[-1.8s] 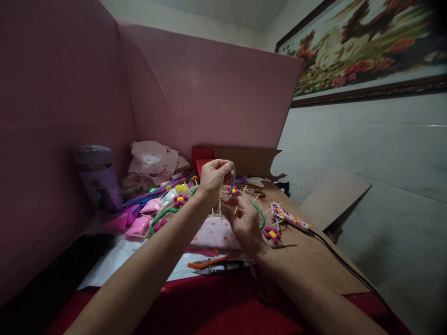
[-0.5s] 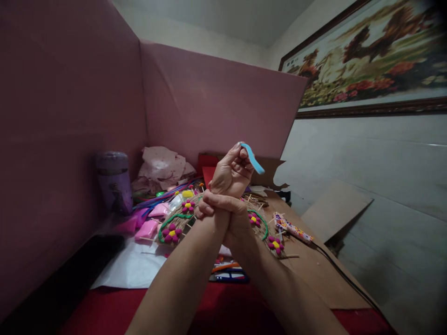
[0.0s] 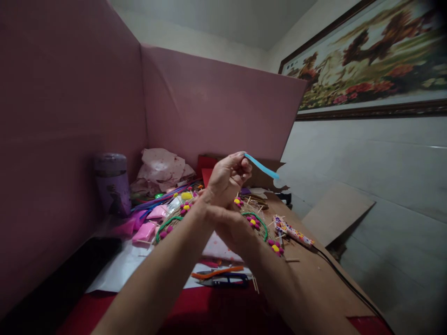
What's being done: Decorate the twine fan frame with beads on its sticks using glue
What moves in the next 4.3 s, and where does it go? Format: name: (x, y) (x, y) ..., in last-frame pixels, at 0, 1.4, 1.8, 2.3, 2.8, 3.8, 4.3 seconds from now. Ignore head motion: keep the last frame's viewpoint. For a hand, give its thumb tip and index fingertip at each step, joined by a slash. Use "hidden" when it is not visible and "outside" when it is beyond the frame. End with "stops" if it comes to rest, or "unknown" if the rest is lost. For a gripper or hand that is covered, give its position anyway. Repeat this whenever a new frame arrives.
light blue pipe cleaner: (261, 167) hidden (241, 204) hidden hidden (231, 209) (234, 208)
left hand: (244, 153)/(244, 156) (232, 208)/(236, 211) (238, 204)/(241, 206) (227, 213)/(230, 214) (232, 209)/(233, 210) (228, 212)/(230, 212) (235, 207)/(230, 211)
right hand: (211, 211)/(209, 201) (239, 212)/(233, 211) (242, 206)/(238, 210) (236, 216)/(233, 217) (235, 213)/(232, 214) stops

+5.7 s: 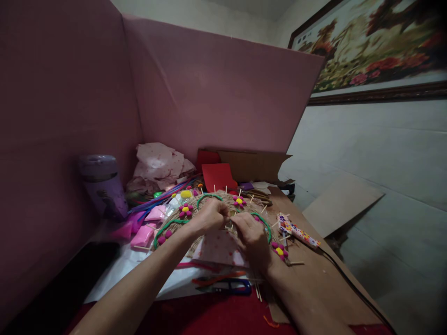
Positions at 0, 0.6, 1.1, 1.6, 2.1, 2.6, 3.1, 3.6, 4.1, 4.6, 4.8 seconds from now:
left hand: (225, 221)/(227, 222) (239, 215)/(234, 218) (235, 211)/(231, 215) (228, 213)/(227, 215) (240, 216)/(237, 217) (235, 210)/(239, 211) (235, 212)/(238, 213) (232, 212)/(234, 216) (236, 212)/(237, 216) (233, 212)/(236, 215) (235, 208)/(234, 213)
right hand: (234, 228)/(228, 223) (240, 218)/(236, 218) (241, 216)/(236, 217) (239, 218)/(235, 218) (242, 215)/(239, 216) (242, 216)/(238, 218) (239, 214)/(235, 216) (238, 212)/(234, 217) (240, 211)/(240, 218) stops

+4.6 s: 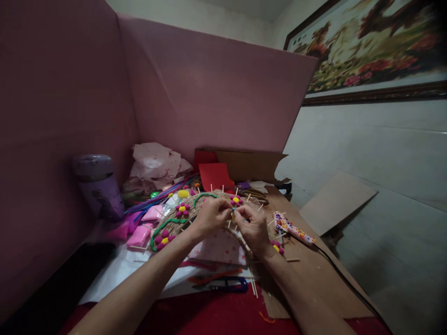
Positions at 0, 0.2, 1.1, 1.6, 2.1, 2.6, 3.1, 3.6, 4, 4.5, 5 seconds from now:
left hand: (229, 211)/(233, 213) (231, 207)/(230, 211) (236, 213)/(230, 216) (232, 213)/(235, 212) (230, 213)/(231, 212) (232, 211)/(233, 212) (231, 218)/(229, 220) (228, 216)/(228, 219) (226, 215)/(231, 217) (227, 209)/(227, 216) (225, 218)/(229, 222)

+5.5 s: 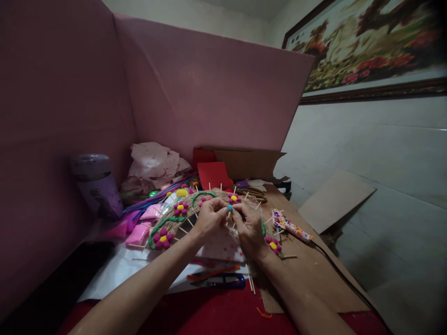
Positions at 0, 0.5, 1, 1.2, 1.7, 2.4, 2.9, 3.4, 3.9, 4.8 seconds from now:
left hand: (232, 207)/(227, 211) (225, 210)/(231, 209) (225, 210)/(226, 213) (225, 212)/(226, 213) (226, 210)/(227, 212) (232, 207)/(229, 216) (227, 209)/(229, 219) (230, 216)/(227, 223) (226, 213)/(228, 218) (228, 205)/(225, 212)

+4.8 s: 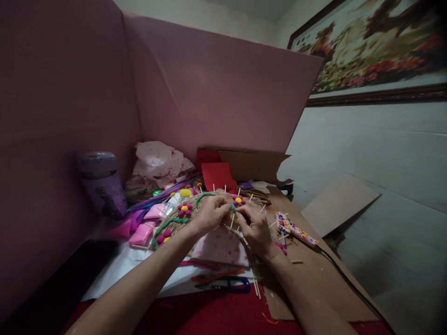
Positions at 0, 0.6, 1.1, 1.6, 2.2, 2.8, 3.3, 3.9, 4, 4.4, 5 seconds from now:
left hand: (233, 206)/(231, 214) (236, 215)/(234, 220) (240, 205)/(236, 212) (241, 209)/(237, 213) (242, 206)/(237, 211) (242, 209)/(237, 209) (233, 211)/(236, 214) (237, 210)/(237, 212) (237, 211)/(237, 212) (238, 210)/(239, 210) (239, 206)/(236, 208)
right hand: (238, 214)/(235, 217) (241, 212)/(238, 216) (240, 213)/(235, 212) (243, 212)/(235, 212) (241, 211)/(238, 207) (240, 212)/(237, 214) (238, 213)/(235, 216) (237, 213)/(236, 216) (237, 212)/(237, 216) (238, 212)/(237, 215) (239, 208)/(238, 212)

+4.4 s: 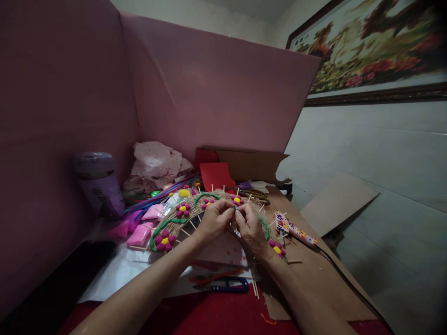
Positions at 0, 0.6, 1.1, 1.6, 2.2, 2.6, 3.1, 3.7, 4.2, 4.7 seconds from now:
left hand: (235, 210)/(237, 210) (237, 206)/(234, 209) (239, 209)/(234, 213) (234, 212)/(233, 213) (235, 213)/(233, 214) (229, 212)/(232, 214) (233, 211)/(236, 213) (227, 216)/(232, 217) (235, 209)/(234, 211) (234, 209)/(232, 210)

